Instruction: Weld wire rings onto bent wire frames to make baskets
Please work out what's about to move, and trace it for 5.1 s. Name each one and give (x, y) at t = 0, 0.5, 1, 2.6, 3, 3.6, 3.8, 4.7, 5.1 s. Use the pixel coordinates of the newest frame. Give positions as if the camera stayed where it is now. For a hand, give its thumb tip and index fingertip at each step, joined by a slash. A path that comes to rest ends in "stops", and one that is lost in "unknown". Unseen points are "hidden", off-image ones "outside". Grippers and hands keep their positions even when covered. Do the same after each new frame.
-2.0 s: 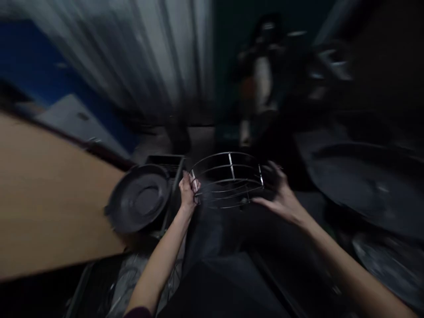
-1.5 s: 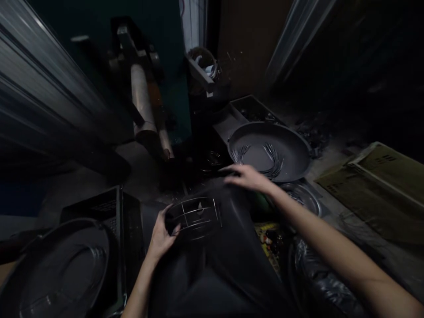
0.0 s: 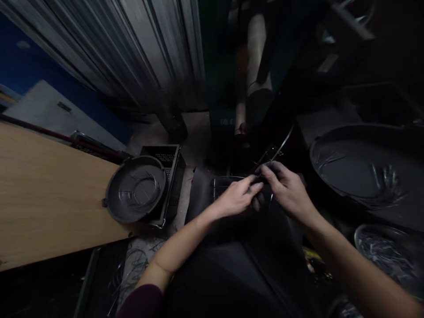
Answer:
round wire basket frame: (225, 185) (248, 175) (251, 155) (244, 153) (244, 153) (244, 153) (244, 153) (234, 150) (234, 150)
curved wire piece: (278, 148) (255, 142) (249, 137) (253, 139) (253, 139) (253, 139) (253, 139) hidden hidden
curved wire piece: hidden hidden hidden hidden hidden (356, 106) (310, 102) (237, 114) (240, 112)
left hand: (260, 185)/(263, 185) (234, 174)/(223, 147) (234, 156)/(223, 129) (204, 180)/(198, 168) (306, 191)/(310, 185) (304, 168)/(304, 181) (247, 166)/(248, 149) (222, 146)/(208, 123) (222, 144)/(210, 120)
right hand: (260, 162)/(262, 168) (247, 130)/(252, 130) (242, 114)/(251, 117) (347, 191)/(352, 189) (404, 158)/outside (355, 109)/(336, 124) (286, 127)/(279, 135) (244, 108)/(251, 112) (244, 106)/(250, 110)

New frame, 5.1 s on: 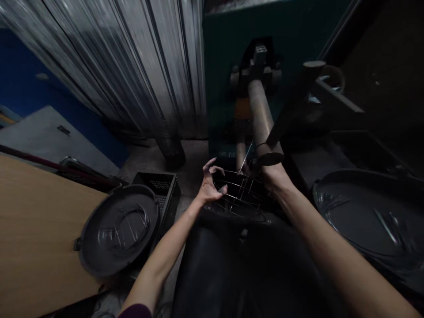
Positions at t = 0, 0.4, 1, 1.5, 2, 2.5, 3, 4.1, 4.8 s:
round wire basket frame: (240, 193) (247, 195) (278, 296) (259, 254) (248, 247) (252, 252) (240, 252) (260, 234) (256, 195)
curved wire piece: (246, 156) (260, 176) hidden hidden hidden hidden hidden hidden hidden
left hand: (227, 186)/(216, 161) (230, 193)/(221, 162) (239, 260)/(230, 204) (260, 222)/(258, 212) (280, 246)/(292, 241) (257, 230)/(258, 230) (262, 215)/(263, 212) (243, 233)/(252, 207) (241, 199)/(239, 168)
right hand: (251, 152)/(256, 155) (262, 150)/(267, 155) (330, 231)/(321, 222) (253, 183)/(251, 184) (261, 191)/(256, 182) (264, 195)/(253, 179) (238, 256)/(236, 251) (265, 192)/(268, 192) (254, 160)/(264, 163)

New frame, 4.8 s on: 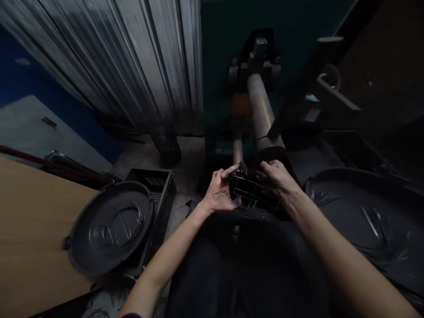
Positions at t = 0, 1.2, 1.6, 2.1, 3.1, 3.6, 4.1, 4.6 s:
round wire basket frame: (252, 193) (246, 190) (245, 191) (244, 190) (267, 234) outside outside outside
left hand: (238, 197)/(237, 165) (232, 194)/(224, 161) (231, 191)/(219, 157) unknown
right hand: (252, 158)/(261, 161) (247, 155)/(259, 160) (246, 159)/(260, 164) (245, 155)/(257, 160) (304, 241)/(291, 223) (350, 307)/(329, 286) (312, 302)/(306, 291) (300, 276)/(294, 270)

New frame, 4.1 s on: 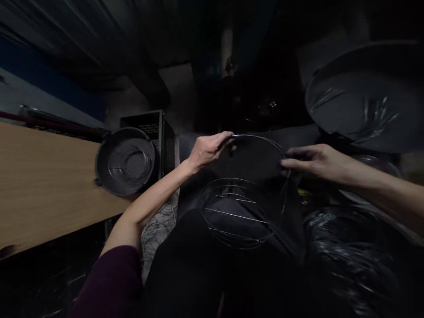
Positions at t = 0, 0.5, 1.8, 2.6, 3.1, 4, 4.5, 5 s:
round wire basket frame: (237, 210) (241, 208) (242, 181) (241, 174) (242, 173) (247, 174) (235, 141) (221, 123)
left hand: (232, 140)/(234, 134) (228, 139)/(232, 132) (218, 90)/(224, 87) (215, 74)/(219, 73) (214, 77)/(217, 75) (190, 96)/(198, 88) (199, 126)/(206, 129) (199, 114)/(200, 114)
right hand: (276, 158)/(276, 159) (273, 150)/(270, 152) (262, 92)/(245, 77) (256, 76)/(247, 67) (256, 73)/(253, 71) (283, 80)/(277, 89) (354, 103)/(334, 104) (335, 172)/(348, 175)

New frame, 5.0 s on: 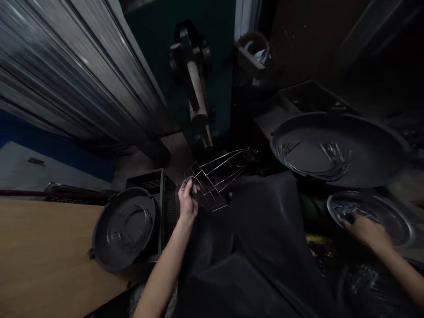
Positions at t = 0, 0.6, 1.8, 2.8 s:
round wire basket frame: (211, 184) (200, 177) (191, 171) (190, 168)
left hand: (192, 179)/(194, 178) (179, 177)/(187, 178) (173, 169)/(182, 169) (168, 162)/(176, 163)
right hand: (336, 217)/(350, 219) (266, 176)/(269, 177) (209, 151)/(216, 153) (213, 165)/(220, 168)

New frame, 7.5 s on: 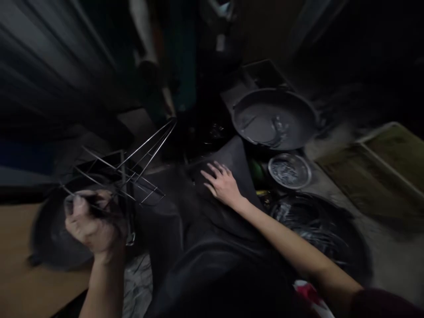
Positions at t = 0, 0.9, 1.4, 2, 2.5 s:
round wire basket frame: (123, 175) (181, 163) (160, 153) (149, 153) (148, 145)
left hand: (88, 194)/(100, 196) (154, 161)/(160, 165) (131, 150)/(140, 155) (123, 149)/(135, 153) (127, 146)/(138, 149)

